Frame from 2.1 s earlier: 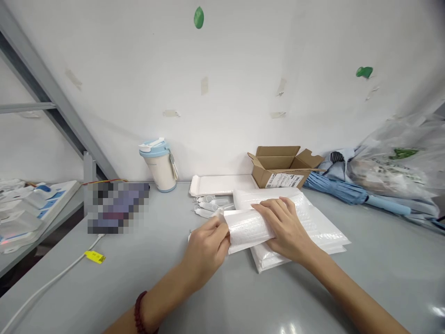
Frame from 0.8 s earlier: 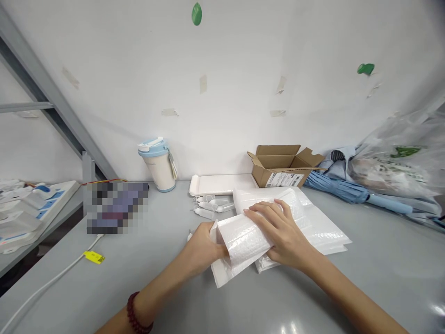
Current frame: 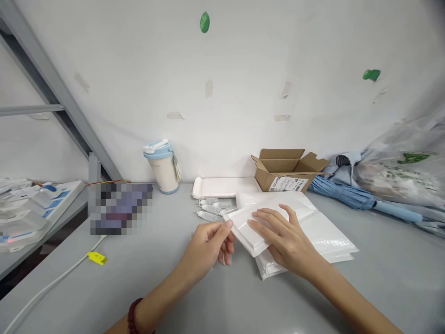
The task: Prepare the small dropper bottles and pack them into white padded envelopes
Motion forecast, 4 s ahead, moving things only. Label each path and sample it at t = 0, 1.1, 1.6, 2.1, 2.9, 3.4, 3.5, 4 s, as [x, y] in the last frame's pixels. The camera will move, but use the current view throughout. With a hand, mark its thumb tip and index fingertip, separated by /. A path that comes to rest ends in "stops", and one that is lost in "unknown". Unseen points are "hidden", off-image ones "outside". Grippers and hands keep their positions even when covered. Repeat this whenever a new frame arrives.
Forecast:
white padded envelope: [270, 219] [282, 208] [281, 202] [283, 203] [278, 199] stops
white padded envelope: [225, 186] [225, 186] [225, 186] [227, 187] [228, 187] [214, 189] [218, 192] [262, 208]
left hand: [232, 220]/[233, 245] [247, 209]/[245, 212] [252, 200]/[247, 206] [217, 189]/[216, 192] [215, 182]/[215, 185] [200, 204]/[206, 199] [206, 216]/[213, 209] [212, 221]/[217, 214]
right hand: [271, 229]/[250, 224] [268, 216]/[272, 197] [279, 206]/[276, 196] [277, 206]/[276, 196] [275, 208]/[270, 198] [265, 213]/[269, 192] [261, 217]/[263, 196] [277, 218]/[254, 199]

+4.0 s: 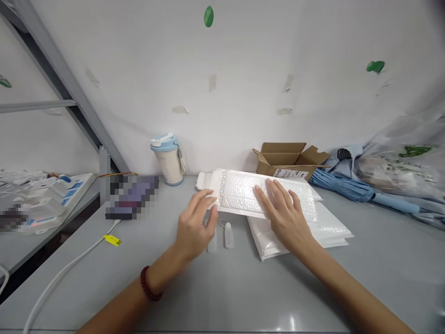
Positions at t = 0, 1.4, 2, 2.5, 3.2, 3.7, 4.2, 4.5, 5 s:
white padded envelope: [263, 196] [280, 221] [286, 219] [285, 219] [281, 218] stops
small translucent dropper bottle: [229, 236] [229, 236] [228, 240] [238, 239] [232, 213] [235, 220] hidden hidden hidden
small translucent dropper bottle: [212, 244] [212, 244] [212, 244] [212, 244] [212, 244] [212, 244] [212, 244] [212, 244] [207, 207]
left hand: [216, 208]/[220, 201] [228, 211]/[219, 233] [223, 231]/[237, 228] [229, 238]/[241, 235] [225, 216]/[230, 207] [229, 219]/[225, 220] [223, 214]/[228, 217] [219, 225]/[216, 220] [214, 209]/[211, 199]
right hand: [277, 207]/[255, 188] [255, 229]/[245, 212] [262, 214]/[257, 198] [259, 218]/[256, 198] [257, 224]/[250, 206] [255, 230]/[248, 212] [257, 227]/[249, 209] [259, 222]/[252, 203] [257, 223]/[251, 204]

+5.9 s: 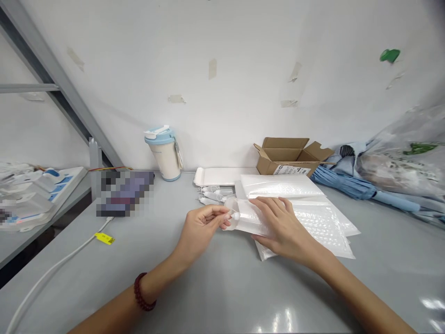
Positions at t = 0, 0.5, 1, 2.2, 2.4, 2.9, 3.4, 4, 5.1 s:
white padded envelope: [284, 222] [282, 220] [281, 220] [274, 229] [271, 230] [262, 224] [267, 222] [263, 226] [297, 224]
left hand: [229, 214]/[229, 213] [226, 212]/[225, 208] [223, 211]/[225, 213] [244, 233]/[230, 234] [238, 226]/[220, 233] [229, 223]/[221, 226] [232, 225]/[230, 218] [232, 227]/[223, 230] [240, 228]/[250, 227]
right hand: [256, 230]/[249, 204] [264, 224]/[254, 204] [265, 223]/[255, 206] [260, 241]/[244, 220] [265, 235]/[240, 222] [268, 225]/[246, 213] [275, 228]/[251, 209] [256, 234]/[241, 226] [271, 224]/[264, 221]

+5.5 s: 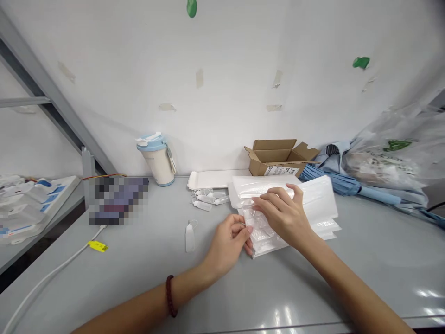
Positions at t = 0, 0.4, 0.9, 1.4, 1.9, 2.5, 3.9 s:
white padded envelope: [291, 208] [296, 213] [298, 215] stops
left hand: [255, 224]/[250, 225] [251, 219]/[246, 214] [216, 184]/[218, 188] [224, 186]/[223, 190] [247, 181]/[242, 188] [249, 190]/[243, 192] [209, 173]/[213, 175]
right hand: [261, 202]/[257, 202] [258, 205]/[255, 205] [251, 220]/[249, 195] [251, 220]/[249, 195] [253, 218]/[253, 190] [252, 217]/[252, 194] [253, 212]/[252, 198]

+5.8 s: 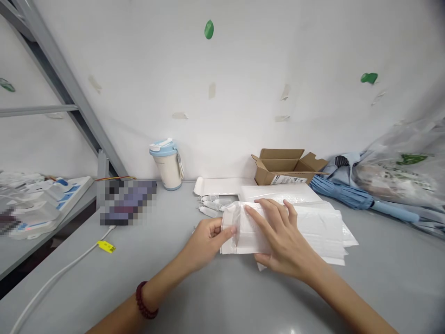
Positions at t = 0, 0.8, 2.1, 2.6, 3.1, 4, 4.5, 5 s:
white padded envelope: [282, 230] [292, 232] [291, 231] [290, 231] [289, 237] [288, 243] [281, 241] [266, 227]
small translucent dropper bottle: [210, 212] hidden [209, 212] [220, 203] [239, 225] hidden hidden hidden
left hand: [238, 228]/[235, 240] [204, 199]/[199, 199] [199, 214]/[209, 210] [208, 206]/[209, 204] [229, 227]/[240, 232] [237, 242]/[239, 237] [244, 228]/[236, 236] [235, 223]/[232, 225]
right hand: [256, 245]/[246, 209] [259, 223]/[258, 201] [259, 225]/[261, 201] [258, 228]/[259, 201] [260, 239]/[248, 212] [259, 251]/[242, 221] [255, 256]/[237, 225] [263, 240]/[247, 211]

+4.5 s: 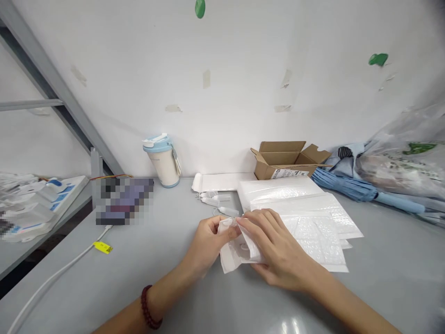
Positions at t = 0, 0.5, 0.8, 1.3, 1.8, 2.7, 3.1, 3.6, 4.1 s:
white padded envelope: [284, 239] [267, 225] [270, 221] [269, 225] [271, 221] [290, 187] [283, 192] stops
left hand: [244, 227]/[236, 235] [235, 221]/[231, 224] [241, 237]/[241, 221] [240, 229]/[239, 222] [233, 218]/[226, 241] [264, 192]/[260, 197] [260, 191]/[257, 197] [221, 186]/[222, 186] [224, 188]/[224, 192]
right hand: [256, 255]/[237, 224] [264, 238]/[247, 209] [269, 231]/[254, 204] [269, 233]/[244, 213] [265, 229]/[241, 221] [298, 196]/[290, 186] [286, 194]/[280, 192] [278, 202]/[273, 186] [277, 202]/[273, 187]

